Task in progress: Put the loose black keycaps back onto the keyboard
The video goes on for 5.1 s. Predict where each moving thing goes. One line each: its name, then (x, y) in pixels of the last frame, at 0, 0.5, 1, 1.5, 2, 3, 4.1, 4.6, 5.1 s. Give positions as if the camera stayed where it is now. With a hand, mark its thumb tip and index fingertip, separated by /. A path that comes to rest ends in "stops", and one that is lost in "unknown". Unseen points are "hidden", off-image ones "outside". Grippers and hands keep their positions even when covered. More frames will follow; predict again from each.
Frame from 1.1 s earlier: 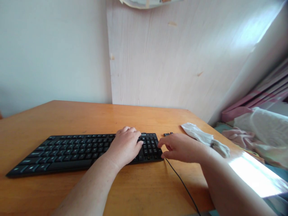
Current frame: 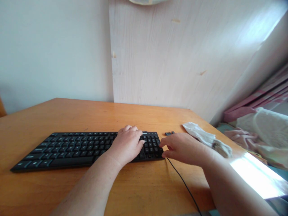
long black keycap: (161, 151) (161, 149) (161, 151) (161, 151) (161, 152) (163, 143) (162, 144) (159, 143) (159, 143)
right hand: (165, 154)/(163, 150) (165, 155)/(162, 146) (165, 155)/(163, 151) (165, 156)/(164, 151) (165, 157)/(164, 152) (163, 154)/(171, 151) (163, 153)/(169, 150) (161, 139)/(168, 141) (161, 150)/(167, 147)

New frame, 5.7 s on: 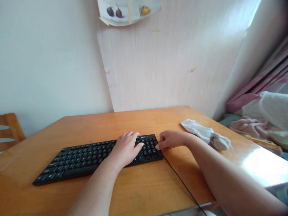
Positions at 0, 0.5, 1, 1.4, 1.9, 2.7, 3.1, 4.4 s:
right hand: (158, 150)/(165, 146) (155, 143)/(164, 144) (153, 135)/(163, 143) (153, 140)/(163, 143) (155, 142)/(163, 144) (160, 148)/(162, 146) (158, 146)/(162, 146) (152, 140)/(162, 144)

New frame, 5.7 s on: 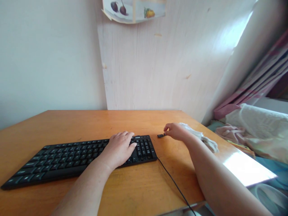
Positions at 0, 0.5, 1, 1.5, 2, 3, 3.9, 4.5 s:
small black keycap: (165, 134) (165, 134) (165, 135) (166, 135) (155, 143) (151, 154) (150, 156) (149, 157)
left hand: (135, 143)/(135, 137) (135, 143)/(135, 138) (136, 144)/(135, 139) (136, 145)/(135, 139) (136, 144)/(135, 139) (136, 145)/(135, 142) stops
right hand: (166, 134)/(165, 133) (167, 134)/(166, 132) (167, 135)/(166, 134) (168, 136)/(168, 136) (159, 144)/(157, 145) (153, 156)/(152, 156) (152, 158)/(154, 159) (152, 158)/(155, 160)

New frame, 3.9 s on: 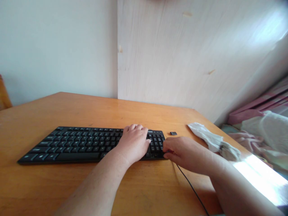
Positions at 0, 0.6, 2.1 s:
right hand: (167, 156)/(169, 157) (167, 156)/(169, 158) (171, 148)/(174, 153)

